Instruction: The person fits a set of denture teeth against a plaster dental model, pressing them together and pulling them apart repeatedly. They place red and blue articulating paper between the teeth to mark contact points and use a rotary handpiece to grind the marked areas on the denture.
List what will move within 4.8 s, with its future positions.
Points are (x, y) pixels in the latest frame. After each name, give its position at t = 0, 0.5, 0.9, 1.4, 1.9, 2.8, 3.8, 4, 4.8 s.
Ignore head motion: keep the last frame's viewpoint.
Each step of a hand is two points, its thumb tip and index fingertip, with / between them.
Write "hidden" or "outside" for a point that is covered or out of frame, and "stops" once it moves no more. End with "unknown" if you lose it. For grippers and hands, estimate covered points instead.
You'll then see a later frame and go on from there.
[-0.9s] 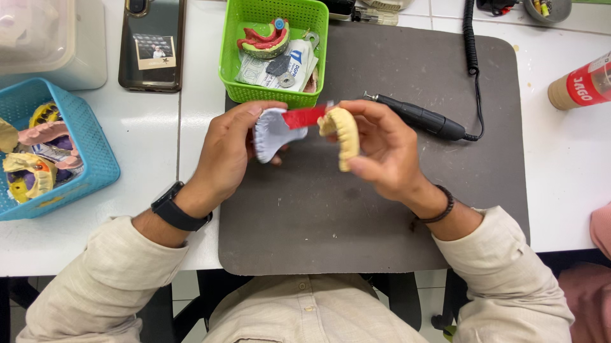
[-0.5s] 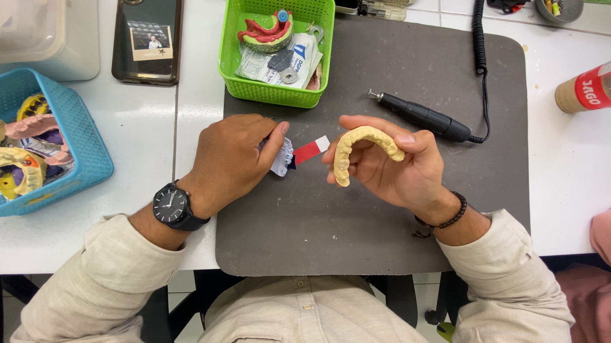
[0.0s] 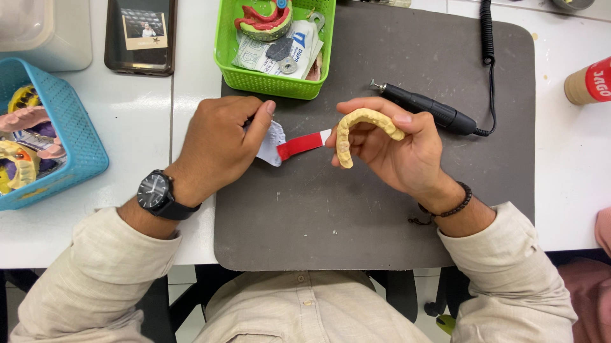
yellow dental arch model: (363, 117) (372, 109) (363, 114) (354, 121) (357, 120) (337, 157) (341, 141) stops
pale blue plaster dental model: (271, 144) (247, 144) (247, 160) stops
red articulating paper strip: (304, 144) (284, 147) (291, 154) stops
small denture tooth: hidden (271, 132) (271, 132) (278, 136) (286, 140) (290, 152) (296, 148) (304, 163) (317, 190)
black rotary handpiece: (428, 109) (428, 109) (428, 109) (428, 109) (428, 109) (428, 109) (414, 84) (407, 127) (365, 196)
left hand: (271, 107)/(262, 125) (248, 98)/(237, 112) (265, 140)/(260, 126) (267, 141)/(268, 134) (277, 146)/(285, 133) (283, 158)/(286, 148) (289, 155)/(299, 138) (298, 170)/(308, 154) (309, 200)/(314, 187)
right hand: (400, 110)/(342, 107) (407, 100)/(351, 106) (395, 98)/(340, 113) (382, 104)/(331, 119) (384, 103)/(333, 119) (333, 131)/(338, 140) (402, 89)/(407, 68) (369, 129)/(382, 117) (323, 193)/(328, 181)

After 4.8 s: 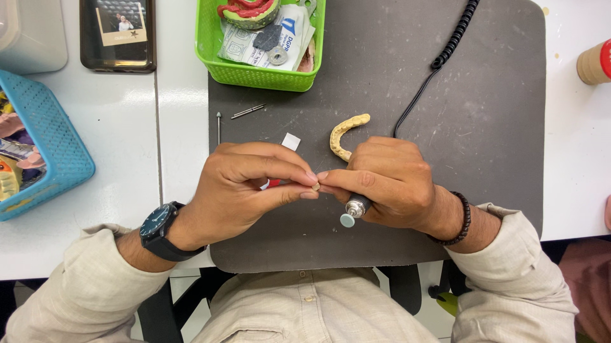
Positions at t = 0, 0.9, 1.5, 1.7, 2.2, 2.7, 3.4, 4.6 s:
small denture tooth: (315, 186) (322, 195) (323, 202) stops
black rotary handpiece: (364, 195) (385, 160) (383, 164) (384, 164) (384, 164) (388, 163) (397, 161) (397, 162)
left hand: (307, 196)/(312, 182) (313, 203)/(315, 190) (312, 208)/(315, 195) (312, 208)/(316, 195) (313, 210)/(315, 198) stops
right hand: (322, 189)/(326, 176) (310, 220)/(361, 181) (310, 225)/(366, 189) (311, 224)/(368, 189) (312, 227)/(370, 190) (311, 224)/(372, 190) stops

